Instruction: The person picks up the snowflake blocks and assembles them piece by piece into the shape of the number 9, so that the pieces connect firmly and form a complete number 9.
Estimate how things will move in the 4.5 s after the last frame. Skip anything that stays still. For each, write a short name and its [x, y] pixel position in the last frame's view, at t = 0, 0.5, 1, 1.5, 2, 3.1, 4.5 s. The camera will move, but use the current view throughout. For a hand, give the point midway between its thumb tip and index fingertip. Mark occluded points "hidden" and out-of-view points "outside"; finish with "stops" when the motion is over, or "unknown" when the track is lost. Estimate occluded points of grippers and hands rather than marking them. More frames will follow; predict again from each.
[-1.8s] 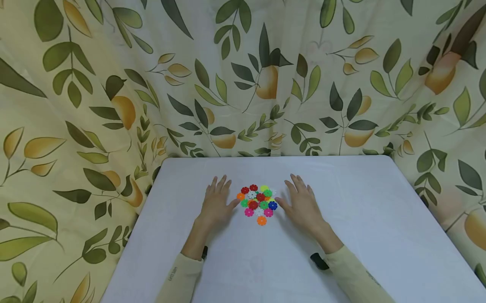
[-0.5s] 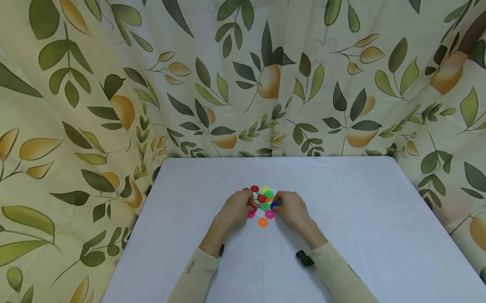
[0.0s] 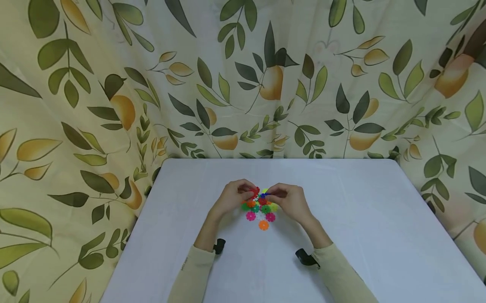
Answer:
dark blue snowflake block: [264, 195] [262, 189] [260, 190] [259, 188] [252, 184] [258, 190] [262, 192]
pink snowflake block: [270, 217] [270, 217] [270, 217] [270, 217] [269, 217] [268, 192] [267, 191]
left hand: [264, 191] [264, 187] [264, 189] [263, 188] [257, 184] [265, 188] [270, 191]
right hand: [275, 196] [273, 189] [271, 191] [271, 191] [279, 214] [279, 191] [278, 187]

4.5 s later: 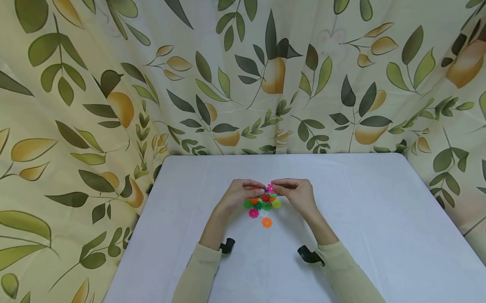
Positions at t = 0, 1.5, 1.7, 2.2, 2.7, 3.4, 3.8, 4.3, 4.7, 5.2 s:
dark blue snowflake block: [265, 189] [255, 188] stops
pink snowflake block: [270, 189] [259, 182] [260, 183] stops
yellow snowflake block: [276, 204] [276, 203] [276, 203] [272, 194] [269, 187] stops
right hand: [281, 184] [286, 203] [286, 204] [283, 195] [281, 188] stops

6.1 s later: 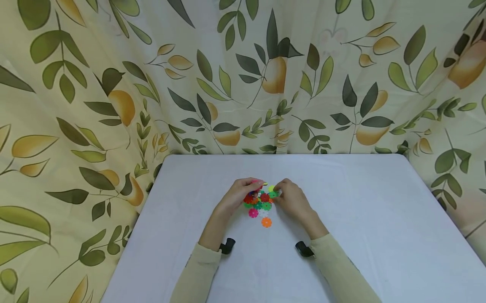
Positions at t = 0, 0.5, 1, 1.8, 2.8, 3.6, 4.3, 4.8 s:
yellow snowflake block: [264, 184] [262, 184] [261, 184] [262, 185] [254, 180] hidden hidden hidden
light green snowflake block: [273, 194] [273, 187] [269, 183] [267, 184] [258, 176] [258, 176] [260, 178] [259, 181]
orange snowflake block: hidden [273, 199] [273, 199] [273, 199] [273, 198] [269, 181] stops
left hand: [272, 183] [270, 183] [268, 183] [270, 186] [261, 177] [266, 180] stops
right hand: [282, 195] [283, 187] [281, 180] [280, 183] [281, 196] [280, 183] stops

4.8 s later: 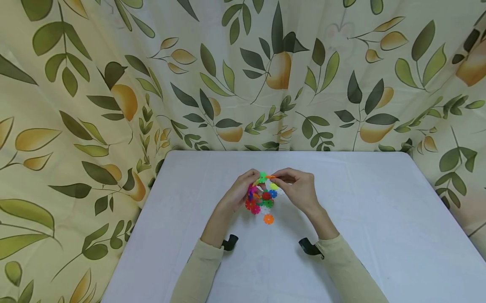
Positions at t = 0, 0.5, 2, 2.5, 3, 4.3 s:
light green snowflake block: [263, 178] [262, 179] [254, 176] [253, 178] [254, 178] [256, 182]
white snowflake block: hidden hidden [280, 194] [276, 177] [273, 178] [271, 184]
right hand: [281, 178] [281, 181] [292, 190] [288, 176] [285, 178] [282, 181]

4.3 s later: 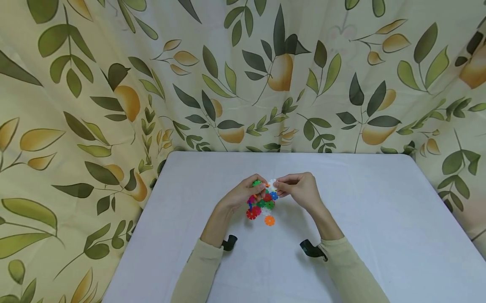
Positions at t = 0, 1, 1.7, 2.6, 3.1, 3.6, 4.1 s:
light green snowflake block: [257, 183] [257, 184] [256, 184] [253, 189] [251, 192] stops
orange snowflake block: [267, 185] [266, 186] [266, 185] [260, 185] [257, 185] stops
white snowflake block: [272, 185] [272, 185] [271, 184] [262, 177] [263, 179] stops
red snowflake block: [268, 198] [268, 198] [268, 198] [267, 197] [272, 190] [269, 183] [269, 182]
right hand: [283, 183] [283, 184] [282, 183] [276, 196] [281, 191] [281, 184] [281, 182]

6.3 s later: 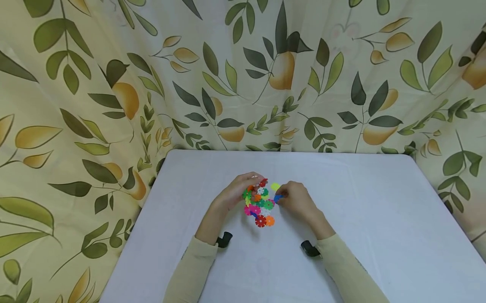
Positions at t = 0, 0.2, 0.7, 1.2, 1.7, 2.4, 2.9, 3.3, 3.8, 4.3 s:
red snowflake block: [261, 221] [259, 221] [258, 223] [260, 225] [266, 222] [265, 221] [267, 219] [265, 220] [268, 220] [273, 222]
dark blue snowflake block: [254, 215] [253, 215] [252, 217] [253, 219] [258, 217] [258, 218] [259, 218] [257, 217] [260, 218] [265, 220]
pink snowflake block: [249, 210] [248, 211] [247, 212] [248, 214] [251, 214] [250, 215] [251, 215] [249, 216] [252, 217] [257, 219]
yellow snowflake block: [248, 203] [247, 202] [246, 203] [246, 206] [248, 206] [247, 208] [247, 207] [246, 208] [248, 209] [252, 212]
white snowflake block: hidden hidden [254, 180] [254, 183] [253, 185] [251, 187] [251, 187] [249, 187] [250, 188] [252, 190]
red snowflake block: [264, 182] [263, 182] [264, 184] hidden hidden hidden hidden [253, 184] stops
light blue snowflake block: [278, 197] [276, 191] [273, 183] [269, 186] [267, 180] [262, 178] [261, 178] [259, 178] [260, 178] [263, 179]
light green snowflake block: [269, 205] [269, 205] [269, 205] [269, 205] [269, 205] [270, 204] [268, 200] [268, 181] stops
right hand: [285, 197] [286, 192] [285, 180] [282, 184] [282, 180] [279, 205] [277, 199] [279, 183] stops

